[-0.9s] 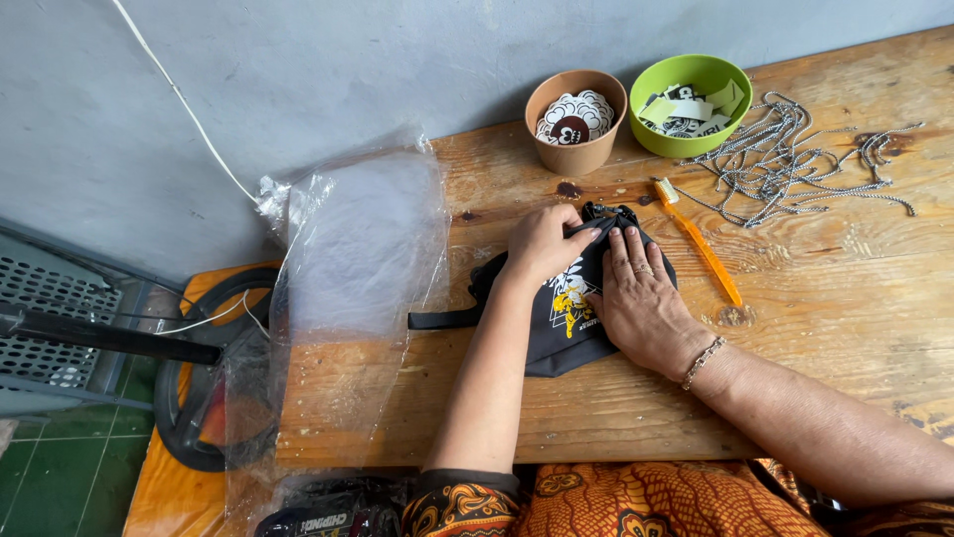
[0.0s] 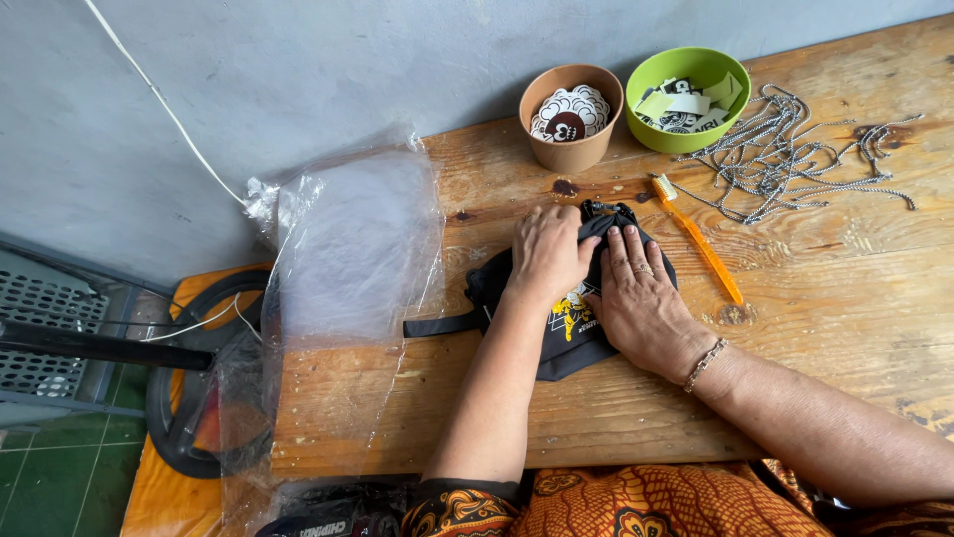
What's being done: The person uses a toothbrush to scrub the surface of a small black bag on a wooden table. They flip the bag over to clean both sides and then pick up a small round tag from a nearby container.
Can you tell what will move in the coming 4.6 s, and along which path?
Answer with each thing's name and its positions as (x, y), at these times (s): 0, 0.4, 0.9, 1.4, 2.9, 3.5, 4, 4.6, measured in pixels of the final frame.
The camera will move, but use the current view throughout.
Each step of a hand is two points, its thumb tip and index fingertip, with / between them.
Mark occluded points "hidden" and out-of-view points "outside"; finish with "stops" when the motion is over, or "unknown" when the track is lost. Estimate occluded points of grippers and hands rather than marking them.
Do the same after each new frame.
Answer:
small black printed bag: (569, 304) (569, 305) (569, 303) (576, 305) (590, 300) stops
round skull-and-crossbones tag: (565, 127) (565, 127) (565, 127) (565, 127) (556, 123) (574, 84) (607, 233) (600, 251)
left hand: (591, 237)/(579, 229) (600, 242)/(588, 243) (581, 232)/(572, 229) (586, 223)/(580, 223) (607, 232)/(591, 225) (600, 211)/(588, 208) (591, 207)/(595, 204) (598, 224)/(597, 226)
right hand: (585, 303)/(608, 251) (587, 302)/(608, 249) (591, 292)/(599, 257) (593, 278)/(604, 227) (569, 117)/(564, 104) (574, 68)/(583, 50) (624, 230)/(631, 209) (759, 162)/(758, 156)

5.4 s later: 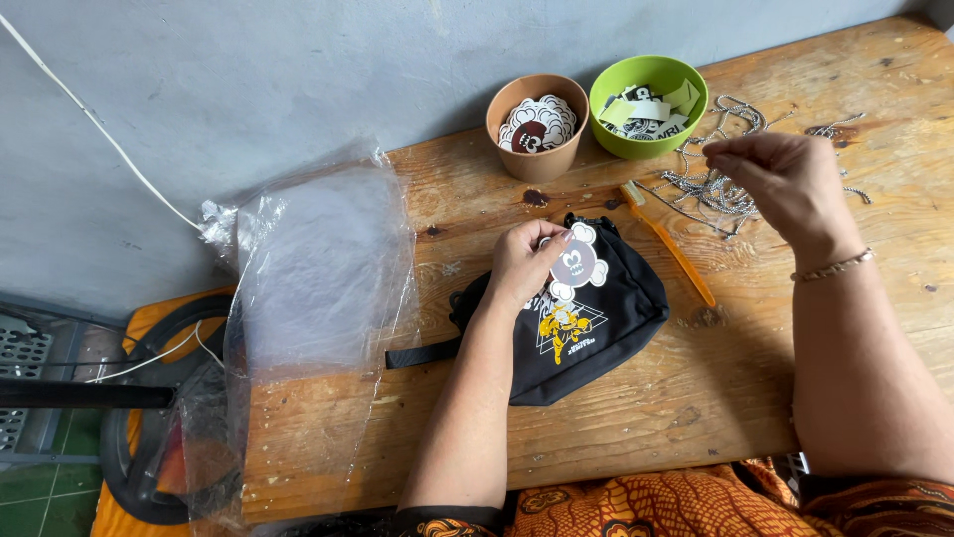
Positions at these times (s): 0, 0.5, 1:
silver ball chain: (718, 186) (738, 242) hidden
right hand: (711, 161)/(710, 148) (800, 174)/(801, 149) (638, 239)/(625, 237)

